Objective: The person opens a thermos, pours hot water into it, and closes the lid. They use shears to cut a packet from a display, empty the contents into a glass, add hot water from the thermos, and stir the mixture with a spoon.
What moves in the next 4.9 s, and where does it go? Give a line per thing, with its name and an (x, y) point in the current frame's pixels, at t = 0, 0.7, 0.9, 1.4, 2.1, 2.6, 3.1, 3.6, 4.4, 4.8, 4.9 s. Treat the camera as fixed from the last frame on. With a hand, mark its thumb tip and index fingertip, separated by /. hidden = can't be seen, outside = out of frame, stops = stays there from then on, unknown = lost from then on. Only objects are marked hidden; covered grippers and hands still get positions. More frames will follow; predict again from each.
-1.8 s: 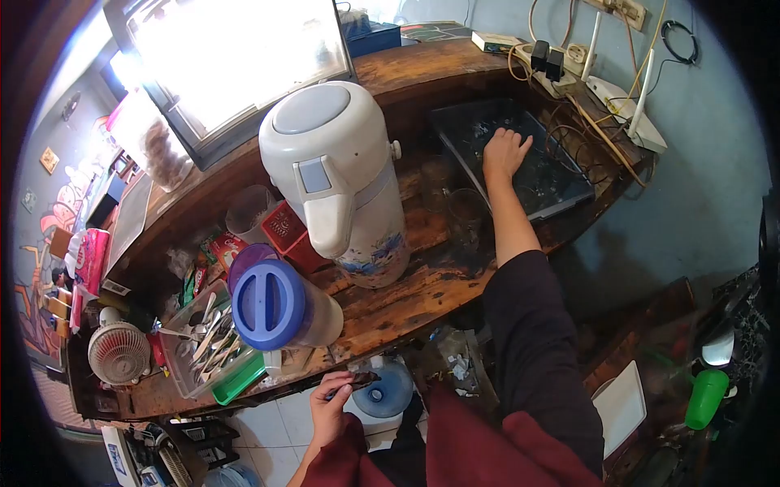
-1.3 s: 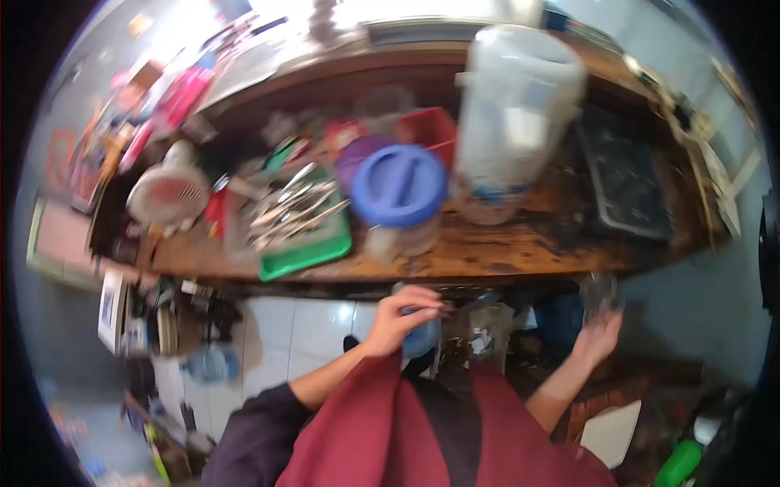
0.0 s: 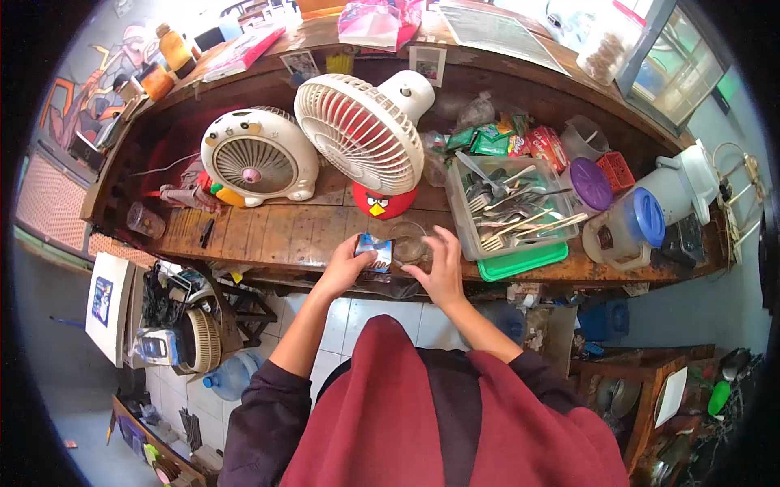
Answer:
clear glass mug: (408, 243) (418, 243) (421, 252) (419, 251) (418, 250) (459, 302) (598, 347) (642, 380) (622, 310) (595, 300) (590, 296)
blue coffee packet: (374, 252) hidden hidden hidden (418, 246) (466, 307) (594, 321) (577, 342) hidden hidden hidden
left hand: (376, 253)/(376, 244) (400, 229)/(397, 230) (408, 236)/(405, 232) (411, 232)/(412, 229) (398, 241)/(417, 231) (438, 297)/(469, 288) (583, 344)/(599, 302) (585, 345)/(575, 337) (566, 235)/(563, 226) (494, 199)/(494, 193) (499, 210)/(495, 199)
right hand: (408, 265)/(423, 244) (404, 262)/(428, 242) (404, 259)/(427, 241) (404, 261)/(427, 242) (405, 265)/(430, 237) (449, 322)/(481, 291) (583, 358)/(607, 355) (633, 385)/(646, 387) (620, 329)/(632, 304) (593, 321)/(605, 291) (589, 317)/(601, 287)

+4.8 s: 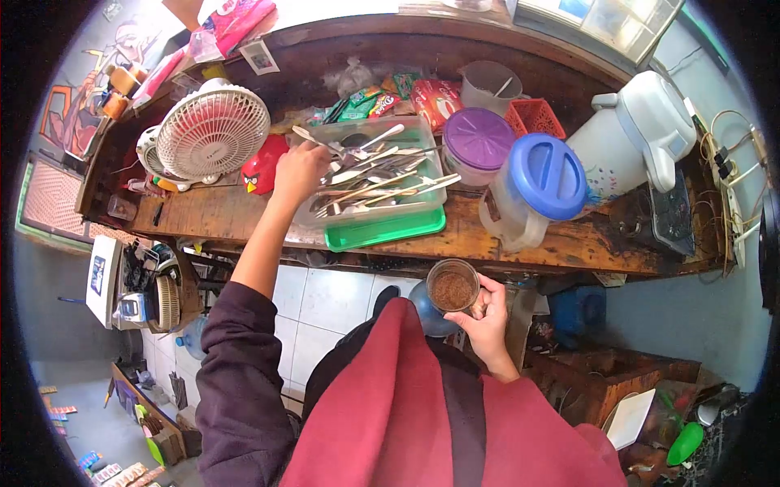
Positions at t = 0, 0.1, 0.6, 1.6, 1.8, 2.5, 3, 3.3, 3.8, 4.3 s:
clear glass mug: (453, 287) (445, 281) (426, 273) (427, 265) (431, 265) (532, 296) (623, 221) (629, 205) stops
metal spoon: hidden hidden hidden (411, 156) (406, 154) hidden hidden (649, 225) (657, 217) (654, 212)
left hand: (324, 168)/(323, 162) (334, 177)/(328, 167) (325, 205)/(329, 192) (402, 195)/(402, 187) (396, 169)/(391, 166) (550, 297)/(560, 271) (678, 96)/(678, 94) (677, 99)/(665, 73) (682, 131)/(682, 115) (684, 131)/(682, 117)
right hand: (445, 314)/(476, 277) (437, 308)/(468, 272) (416, 299)/(448, 264) (417, 290)/(451, 258) (422, 290)/(457, 259) (515, 318)/(552, 296) (609, 231)/(637, 228) (616, 210)/(643, 213) (646, 227)/(650, 228) (644, 227)/(645, 232)

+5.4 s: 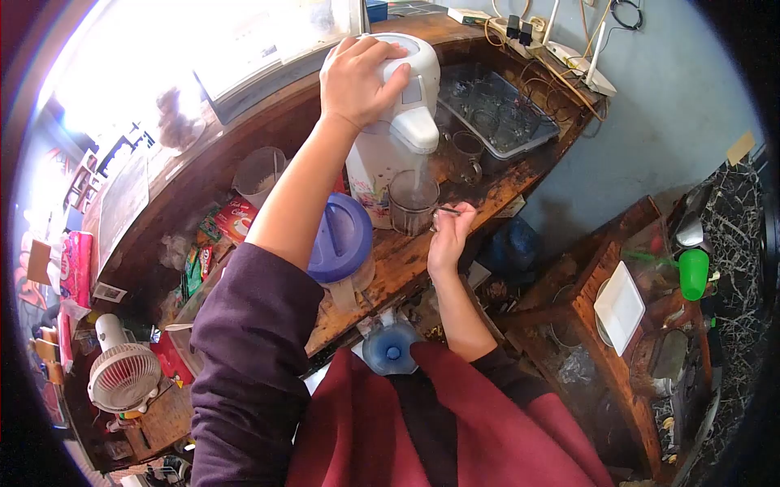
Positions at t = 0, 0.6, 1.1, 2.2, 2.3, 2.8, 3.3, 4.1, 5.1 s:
clear glass mug: (413, 201) (413, 199) (416, 195) (416, 186) stops
metal spoon: (441, 208) (441, 204) (445, 198) (450, 182) (451, 181) (454, 175) stops
right hand: (441, 212)/(453, 209) (445, 205)/(454, 209) (448, 202)/(457, 205) (448, 193)/(457, 197) (448, 191)/(456, 195) (450, 188)/(458, 190) unknown

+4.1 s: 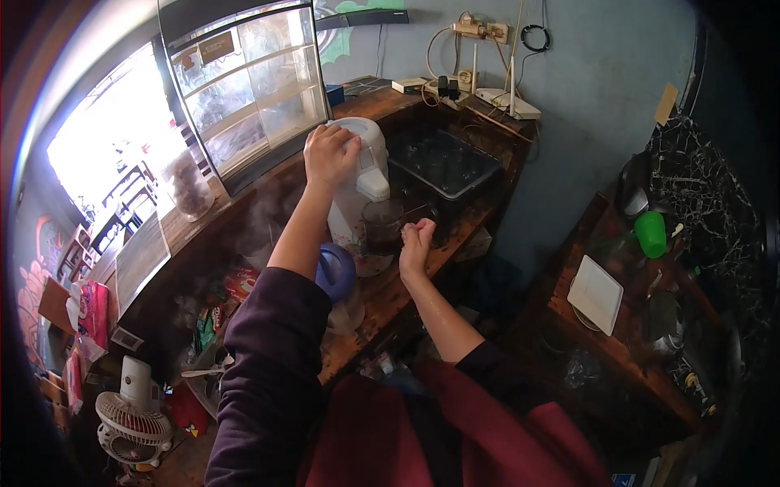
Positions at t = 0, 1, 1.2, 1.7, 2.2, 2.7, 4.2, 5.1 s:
clear glass mug: (384, 226) (383, 229) (382, 229) (385, 230) (412, 240) hidden (463, 328) (392, 284)
metal spoon: (411, 213) (410, 213) (411, 213) (411, 214) (439, 223) hidden (482, 333) (398, 278)
left hand: (357, 139)/(352, 138) (359, 138)/(352, 140) (359, 139)/(353, 140) (364, 143)/(354, 132) (372, 127)/(322, 104) (506, 299)/(506, 261) (483, 333)/(482, 327) (395, 278)/(392, 274)
right hand: (407, 223)/(414, 225) (407, 224)/(415, 225) (407, 226)/(415, 226) (408, 227)/(416, 227) (436, 238)/(443, 237) (470, 288)/(475, 290) (488, 325)/(495, 324) (407, 269)/(412, 268)

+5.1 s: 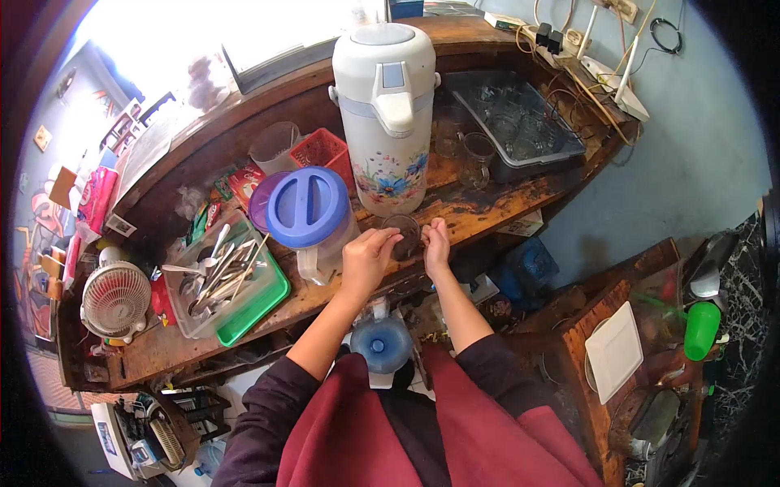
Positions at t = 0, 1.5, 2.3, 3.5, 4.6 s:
clear glass mug: (403, 237) (421, 303) (416, 340) (421, 347) (419, 351)
metal spoon: (400, 240) (419, 309) (407, 354) (415, 356) (412, 366)
left hand: (397, 238)/(395, 232) (418, 302)/(418, 297) (406, 342)/(404, 336) (415, 338)/(416, 333) (413, 347)/(414, 342)
right hand: (427, 226)/(433, 227) (452, 299)/(446, 313) (450, 338)/(445, 351) (457, 346)/(450, 360) (454, 351)/(448, 365)

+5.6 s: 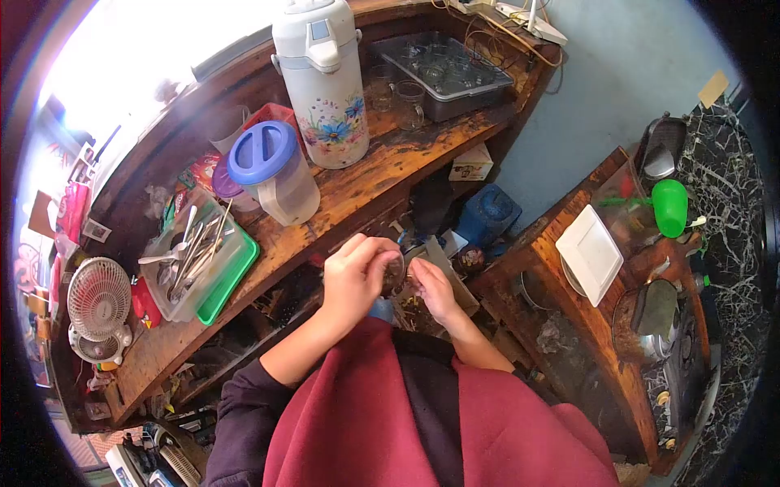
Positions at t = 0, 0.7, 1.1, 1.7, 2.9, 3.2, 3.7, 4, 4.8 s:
clear glass mug: (394, 273) (394, 262) (396, 270) (388, 269) (398, 270) (396, 261) (361, 252) (329, 252) (312, 256)
metal spoon: hidden (386, 255) (385, 254) (382, 254) (392, 254) (383, 241) (344, 227) (307, 237) (285, 235)
left hand: (391, 251)/(391, 246) (382, 246)/(383, 241) (393, 254)/(396, 246) (376, 245)/(377, 238) (386, 247)/(386, 240) (376, 239)/(376, 233) (341, 226)/(341, 221) (304, 235)/(304, 227) (285, 237)/(284, 227)
right hand: (415, 260)/(417, 278) (425, 256)/(423, 272) (420, 261)/(419, 277) (421, 261)/(420, 278) (426, 259)/(427, 274) (421, 251)/(423, 263) (383, 240)/(384, 252) (352, 240)/(355, 254) (333, 241)/(336, 256)

